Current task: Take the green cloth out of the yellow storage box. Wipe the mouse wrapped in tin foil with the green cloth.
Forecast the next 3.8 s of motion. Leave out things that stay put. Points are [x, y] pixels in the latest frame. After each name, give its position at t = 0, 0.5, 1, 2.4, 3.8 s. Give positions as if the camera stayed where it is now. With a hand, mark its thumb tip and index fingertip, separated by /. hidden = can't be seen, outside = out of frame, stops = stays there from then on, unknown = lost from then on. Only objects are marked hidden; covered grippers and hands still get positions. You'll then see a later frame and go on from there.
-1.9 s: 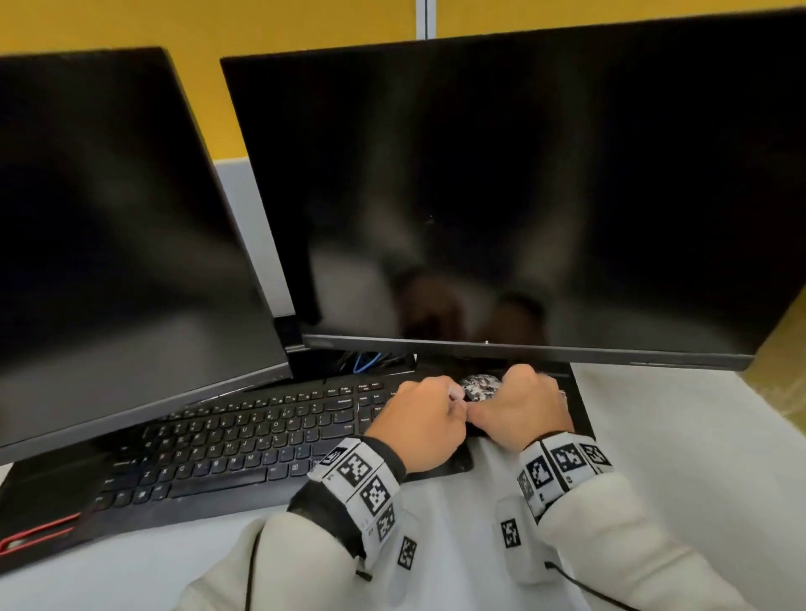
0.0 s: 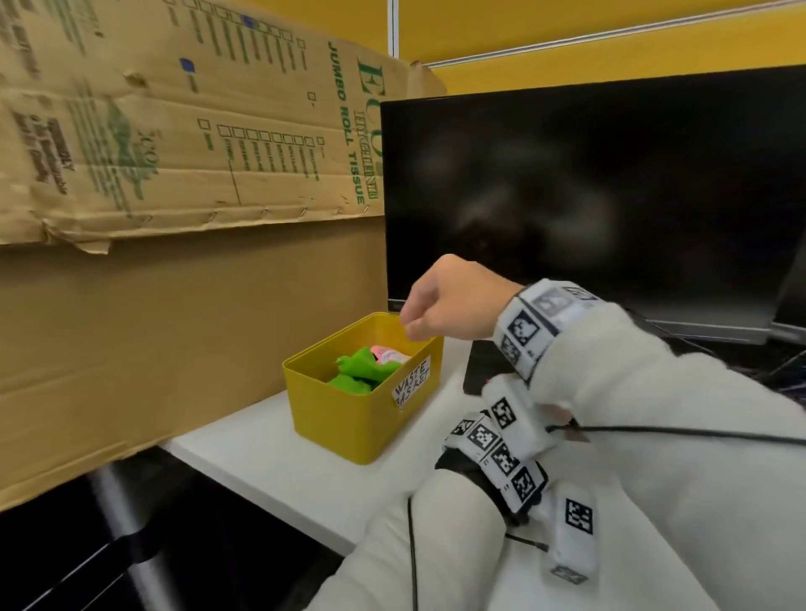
black wired mouse with silvery-white coating: hidden hidden [513, 347] [747, 348] [762, 397]
green cloth: [363, 370] [359, 377] [425, 318] outside outside
right hand: [405, 329]/[402, 325] [355, 365]/[372, 354] [468, 310]/[471, 272] outside outside

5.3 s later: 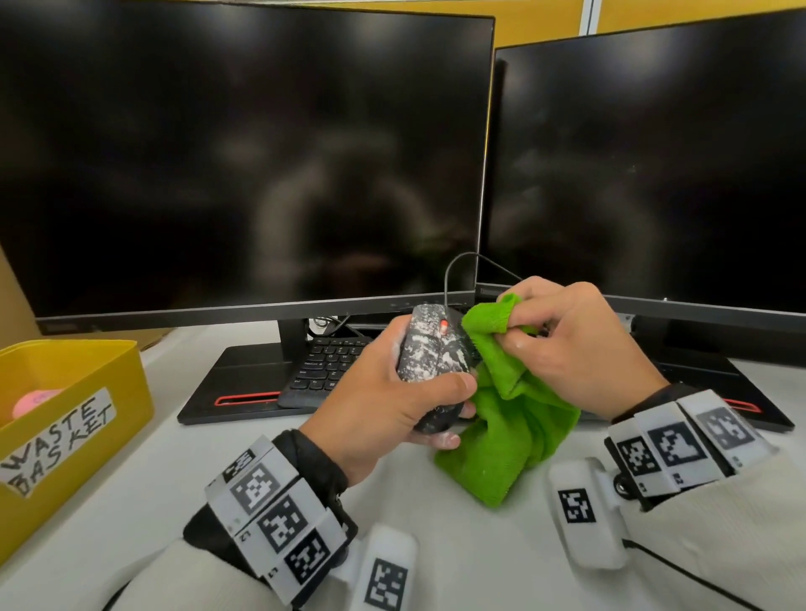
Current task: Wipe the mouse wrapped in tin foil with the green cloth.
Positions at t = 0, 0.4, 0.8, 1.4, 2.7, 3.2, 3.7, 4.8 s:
black wired mouse with silvery-white coating: [435, 360] [449, 370] [441, 373] [440, 371] [435, 370] [433, 369] [438, 360] [431, 354]
green cloth: [508, 403] [517, 401] [509, 409] [507, 413] [501, 421] [501, 417] [518, 405] [507, 420]
left hand: [475, 383]/[461, 332] [486, 395]/[473, 343] [483, 397]/[470, 345] [482, 394]/[470, 338] [477, 390]/[468, 338] [478, 391]/[469, 339] [476, 385]/[464, 331] [417, 323]/[446, 316]
right hand: [502, 333]/[490, 345] [509, 326]/[498, 344] [491, 333]/[472, 346] [493, 333]/[473, 346] [488, 349]/[464, 356] [477, 347]/[456, 360] [504, 334]/[482, 335] [471, 368]/[461, 359]

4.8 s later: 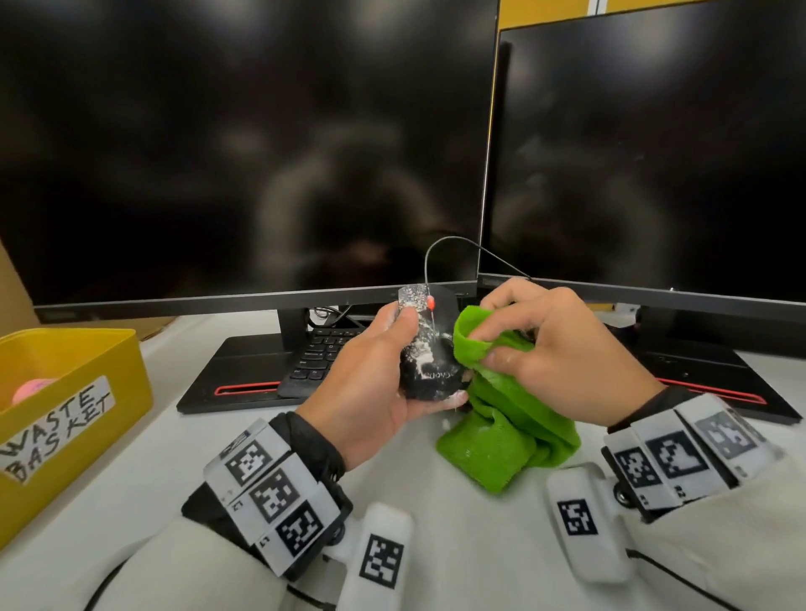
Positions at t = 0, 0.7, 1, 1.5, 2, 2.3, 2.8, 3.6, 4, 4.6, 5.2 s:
black wired mouse with silvery-white coating: [429, 343] [436, 346] [435, 346] [431, 352] [427, 339] [424, 337] [424, 339] [432, 355] [438, 310] [441, 317] [473, 301]
green cloth: [506, 409] [511, 412] [509, 413] [506, 423] [510, 422] [508, 425] [502, 429] [499, 404] [487, 397] [486, 397] [460, 404]
left hand: [415, 311]/[446, 304] [422, 313]/[456, 312] [421, 313]/[455, 312] [423, 315]/[454, 318] [411, 310]/[440, 303] [406, 309]/[433, 301] [408, 312]/[433, 302] [419, 304]/[453, 322] [424, 319]/[459, 301] [471, 385]/[460, 298] [431, 373]/[437, 369]
right hand: [470, 356]/[460, 347] [477, 345]/[466, 335] [474, 347]/[462, 334] [451, 361]/[433, 350] [477, 357]/[447, 359] [470, 366]/[434, 373] [462, 366]/[423, 374] [485, 343]/[428, 347] [461, 341]/[447, 324] [500, 290]/[491, 289] [489, 294]/[491, 301]

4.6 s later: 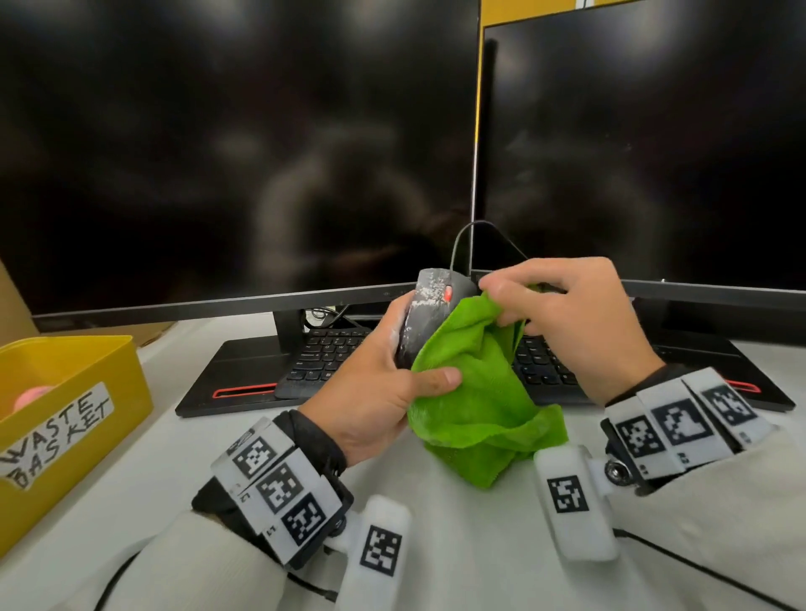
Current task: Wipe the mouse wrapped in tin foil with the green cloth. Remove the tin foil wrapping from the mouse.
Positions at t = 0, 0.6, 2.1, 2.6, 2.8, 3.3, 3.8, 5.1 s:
black wired mouse with silvery-white coating: [432, 315] [463, 298] [437, 349] [443, 368] [443, 361] [444, 359] [447, 357] [433, 331]
green cloth: [479, 393] [454, 401] [385, 367] [395, 388] [392, 381] [392, 384] [395, 384] [377, 396]
left hand: [463, 382]/[451, 296] [425, 371]/[431, 367] [377, 300]/[375, 289] [404, 321]/[393, 318] [394, 317]/[383, 316] [398, 315]/[385, 317] [408, 317]/[393, 318] [416, 311]/[422, 293]
right hand: [489, 287]/[481, 286] [479, 291]/[481, 298] [436, 319]/[433, 334] [425, 335]/[424, 339] [428, 328]/[430, 334] [429, 328]/[429, 331] [430, 327]/[426, 327] [456, 307]/[436, 316]

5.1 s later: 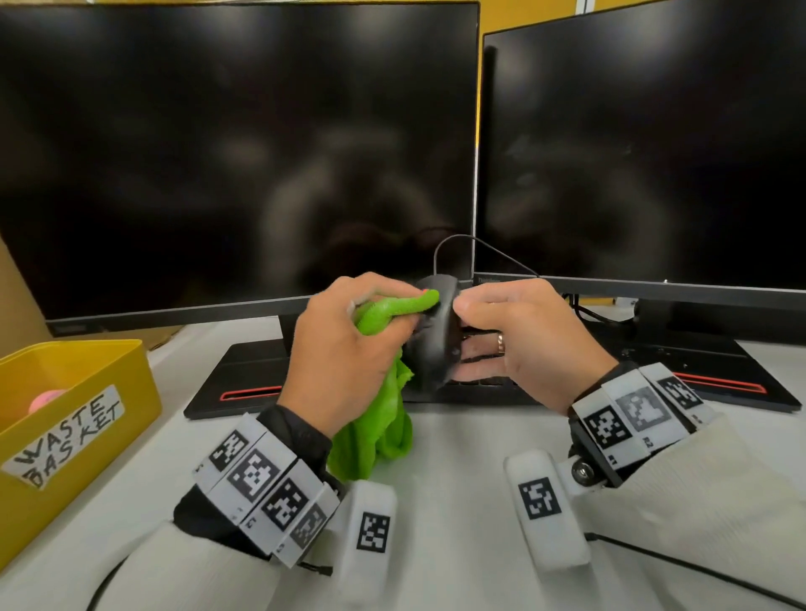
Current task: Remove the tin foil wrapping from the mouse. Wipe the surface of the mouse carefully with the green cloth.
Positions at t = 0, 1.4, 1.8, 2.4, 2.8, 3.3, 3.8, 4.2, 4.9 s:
black wired mouse with silvery-white coating: [436, 333] [429, 323] [382, 301] [373, 295] [416, 306] [429, 325] [434, 328] [443, 334] [443, 337]
green cloth: [380, 397] [389, 415] [390, 405] [433, 381] [462, 375] [460, 392] [472, 389] stops
left hand: [418, 313]/[424, 295] [412, 291]/[458, 326] [354, 253]/[422, 304] [331, 257]/[393, 267] [385, 264]/[449, 294] [412, 270]/[469, 313] [416, 275]/[477, 316] [429, 285]/[487, 318] [431, 285]/[482, 327]
right hand: [457, 309]/[438, 318] [432, 335]/[444, 309] [442, 322]/[448, 316] [489, 300]/[484, 302] [493, 277]/[468, 283] [453, 302]/[460, 295] [459, 293]/[465, 278] [468, 289]/[482, 284] [461, 293]/[473, 289]

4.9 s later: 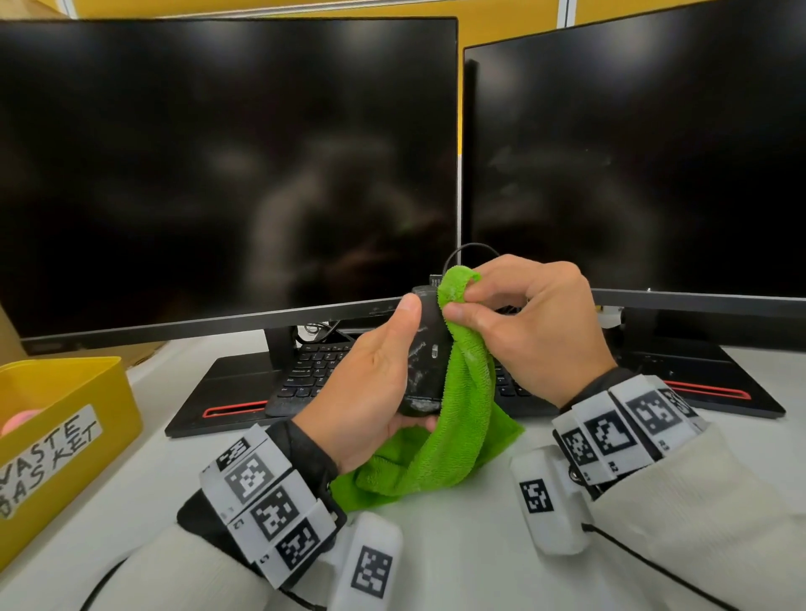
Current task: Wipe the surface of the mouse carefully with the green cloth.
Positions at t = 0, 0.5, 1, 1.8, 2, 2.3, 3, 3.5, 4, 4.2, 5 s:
black wired mouse with silvery-white coating: [427, 350] [420, 367] [427, 358] [433, 371] [441, 363] [438, 370] [430, 342] [429, 344] [432, 354] [423, 377] [425, 341]
left hand: [413, 298]/[466, 340] [423, 308]/[455, 302] [421, 312]/[465, 306] [437, 324]/[480, 323] [440, 327]/[481, 332] [446, 330]/[480, 338] [419, 306]/[457, 301] [426, 305]/[460, 301] [435, 309]/[469, 303] [428, 318]/[465, 310] [402, 307]/[448, 306]
right hand: [444, 306]/[456, 302] [439, 301]/[434, 297] [455, 304]/[451, 303] [460, 304]/[452, 300] [473, 304]/[465, 299] [461, 309]/[456, 301] [458, 299]/[458, 294] [462, 297]/[459, 292] [462, 298]/[460, 301] [444, 301]/[437, 304] [489, 292]/[471, 270]

